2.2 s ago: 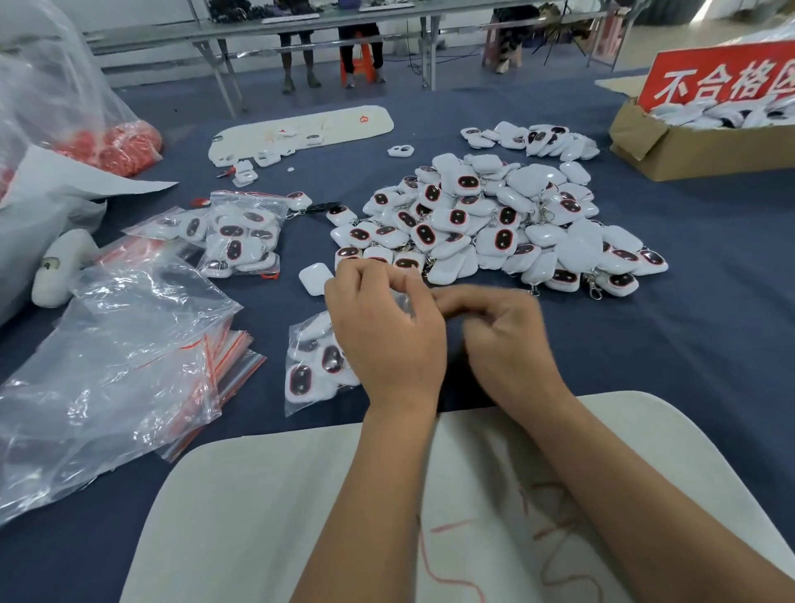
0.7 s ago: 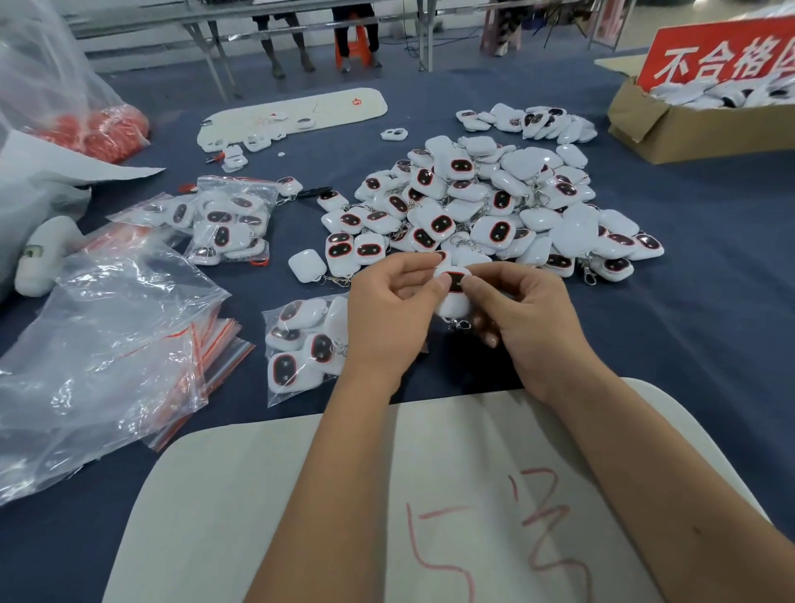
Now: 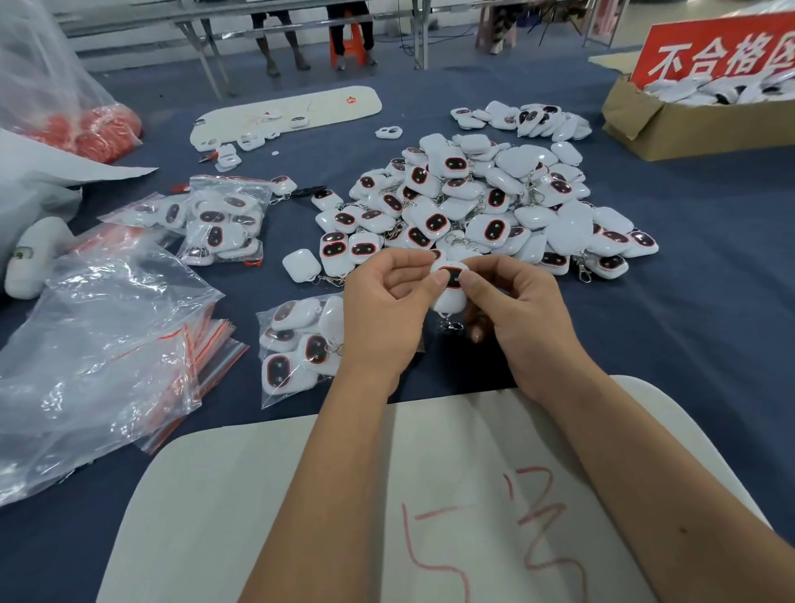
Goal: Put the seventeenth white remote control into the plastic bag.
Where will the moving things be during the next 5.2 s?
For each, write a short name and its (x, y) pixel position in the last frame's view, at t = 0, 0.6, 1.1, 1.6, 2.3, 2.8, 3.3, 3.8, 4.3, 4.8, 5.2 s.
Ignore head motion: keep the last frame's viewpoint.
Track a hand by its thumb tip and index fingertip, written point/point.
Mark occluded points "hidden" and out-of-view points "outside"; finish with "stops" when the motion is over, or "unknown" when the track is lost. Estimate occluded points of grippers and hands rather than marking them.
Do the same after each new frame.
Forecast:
clear zip bag full of white remotes: (312, 339) (312, 339) (312, 339) (308, 341) (335, 338) (329, 344) (413, 307) (453, 304) (450, 354) (449, 379) (445, 382)
white keychain remote control: (448, 287) (458, 289) (465, 284) (472, 269) hidden hidden hidden hidden hidden hidden hidden
left hand: (441, 275)/(431, 259) (437, 288)/(446, 261) (423, 276)/(431, 258) (397, 284)/(381, 263) (440, 271)/(443, 273) (431, 252)/(425, 258) (378, 242)/(391, 272) (453, 268)/(446, 288) (409, 283)/(414, 290) (416, 319)/(414, 297) (407, 304)/(404, 302)
right hand: (463, 274)/(455, 276) (466, 271)/(461, 280) (453, 299)/(460, 278) (462, 280)/(464, 281) (434, 298)/(428, 296) (456, 321)/(414, 322) (458, 275)/(449, 279) (508, 237)/(494, 236) (476, 262)/(464, 261) (480, 271)/(495, 276) (467, 279)/(472, 310)

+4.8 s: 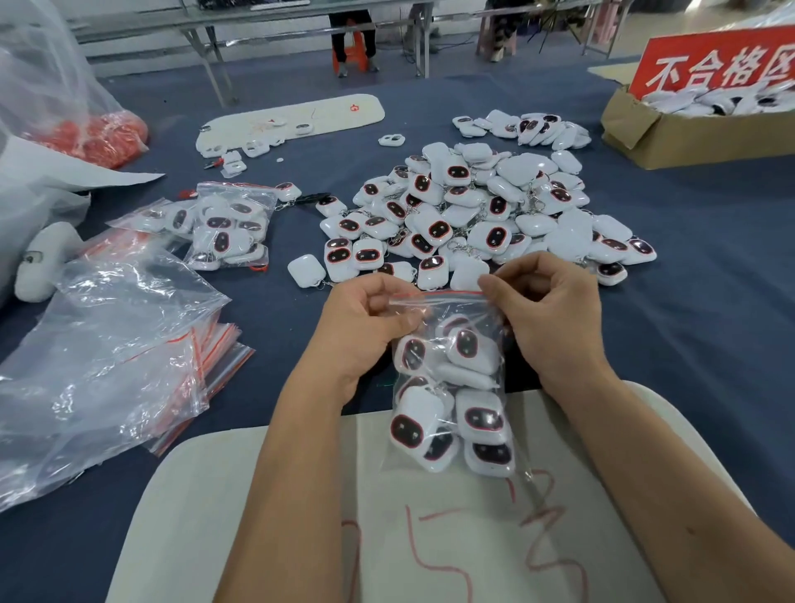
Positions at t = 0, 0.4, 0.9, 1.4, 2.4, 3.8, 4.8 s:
left hand: (419, 324)/(417, 302) (410, 310)/(408, 307) (444, 304)/(447, 308) (436, 305)/(437, 313) (426, 302)/(427, 306) (431, 293)/(430, 299) (411, 292)/(411, 297)
right hand: (481, 277)/(496, 282) (469, 285)/(473, 315) (460, 290)/(466, 314) (458, 300)/(458, 312) (459, 295)/(459, 304) (463, 279)/(466, 292) (479, 272)/(473, 288)

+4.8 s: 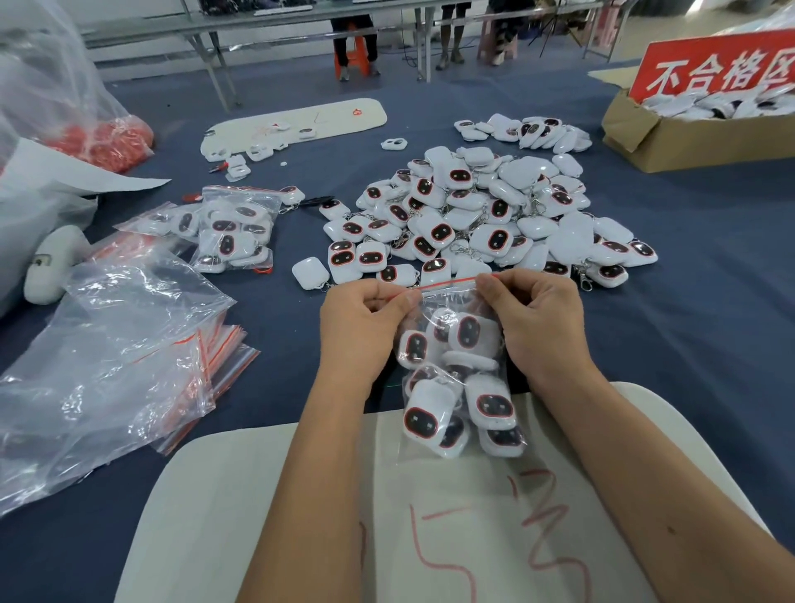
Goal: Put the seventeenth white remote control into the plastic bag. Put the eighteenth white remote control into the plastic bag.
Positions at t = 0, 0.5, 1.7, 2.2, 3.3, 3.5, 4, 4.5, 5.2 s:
clear zip bag full of white remotes: (455, 370) (402, 329) (251, 231) stops
clear zip bag with red seal: hidden hidden (227, 318) (406, 347) (441, 330) (425, 314) (430, 224) (436, 304) (339, 320)
left hand: (414, 295)/(414, 299) (346, 255)/(355, 271) (204, 329)/(212, 314) (418, 304)/(418, 301) (409, 305)/(402, 303) (392, 293)/(383, 296) (437, 264)/(413, 282) (312, 255)/(345, 289) (330, 265)/(331, 268)
right hand: (482, 274)/(476, 290) (414, 350)/(416, 315) (258, 340)/(252, 320) (418, 266)/(405, 308) (462, 305)/(477, 281) (441, 313)/(449, 289) (452, 294)/(469, 326) (457, 293)/(460, 318) (475, 310)/(460, 278)

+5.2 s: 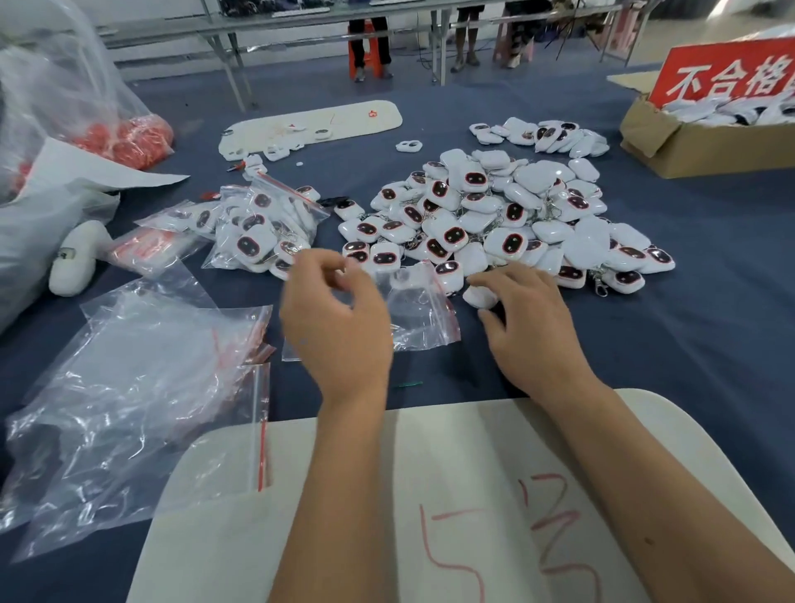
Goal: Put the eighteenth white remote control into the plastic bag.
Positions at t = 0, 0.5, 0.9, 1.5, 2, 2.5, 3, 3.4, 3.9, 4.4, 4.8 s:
clear zip bag with red seal: (400, 313) (400, 313) (400, 313) (400, 313) (400, 313) (347, 319) (326, 317) (329, 300) (334, 324) (336, 330) (335, 332)
white keychain remote control: (482, 296) (476, 307) (470, 303) (475, 305) (472, 292) (500, 268) (441, 316) hidden hidden hidden (357, 331)
left hand: (347, 264)/(348, 267) (464, 291)/(462, 293) (457, 295)/(456, 305) (463, 298)/(459, 303) (448, 277)/(450, 289) (450, 288)/(418, 297) (412, 286)/(406, 280) (418, 278)/(421, 285) (418, 270)/(419, 297) (415, 291)/(423, 286) (445, 280)/(449, 275)
right hand: (488, 312)/(474, 280) (488, 278)/(474, 282) (485, 283)/(471, 279) (480, 293)/(477, 286) (466, 304)/(470, 280) (495, 272)/(492, 271) (445, 308)/(444, 312) (445, 329)/(416, 329) (445, 332)/(438, 296) (477, 295)/(492, 318) (475, 293)/(468, 292)

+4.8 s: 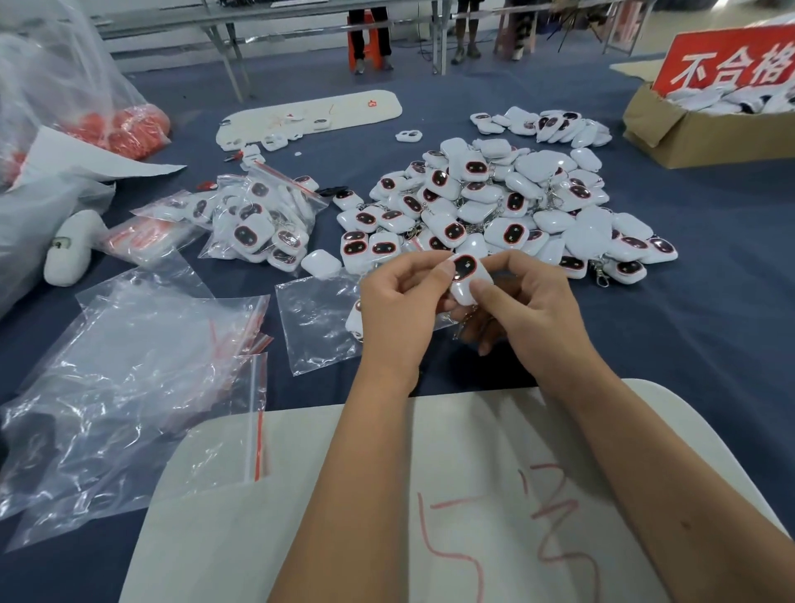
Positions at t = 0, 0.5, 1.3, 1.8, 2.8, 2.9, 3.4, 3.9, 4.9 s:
clear zip bag with red seal: (333, 321) (333, 321) (333, 321) (331, 319) (340, 307) (339, 305) (350, 302) (349, 317) (342, 330)
white keychain remote control: (467, 277) (467, 278) (469, 285) (482, 276) (471, 280) (465, 288) hidden hidden (375, 318)
left hand: (444, 268)/(449, 263) (452, 269)/(457, 260) (462, 279)/(465, 266) (416, 270)/(420, 254) (431, 276)/(436, 277) (432, 274)/(437, 274) (453, 273)/(454, 266) (447, 271)/(453, 277) (446, 273)/(456, 269)
right hand: (475, 282)/(468, 281) (478, 282)/(473, 287) (478, 276)/(470, 289) (483, 275)/(478, 274) (480, 287)/(465, 265) (476, 290)/(455, 260) (458, 296)/(438, 296) (477, 305)/(447, 306) (502, 265)/(484, 270)

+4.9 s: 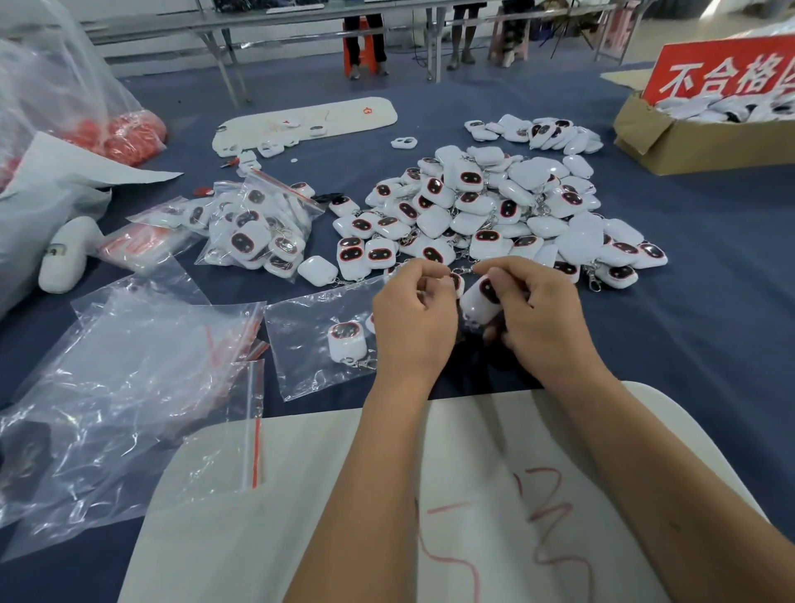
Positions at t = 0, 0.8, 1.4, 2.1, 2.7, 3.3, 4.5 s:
clear zip bag with red seal: (338, 336) (334, 338) (334, 338) (334, 338) (334, 338) (324, 348) (426, 326)
left hand: (440, 279)/(450, 276) (459, 289)/(461, 296) (458, 285)/(460, 290) (465, 290)/(465, 292) (452, 276)/(459, 285) (417, 285)/(394, 290) (402, 259)/(406, 262)
right hand: (495, 271)/(477, 276) (486, 277)/(475, 274) (482, 280)/(469, 273) (483, 285)/(471, 285) (469, 305)/(467, 278) (474, 295)/(472, 271) (465, 297)/(446, 316)

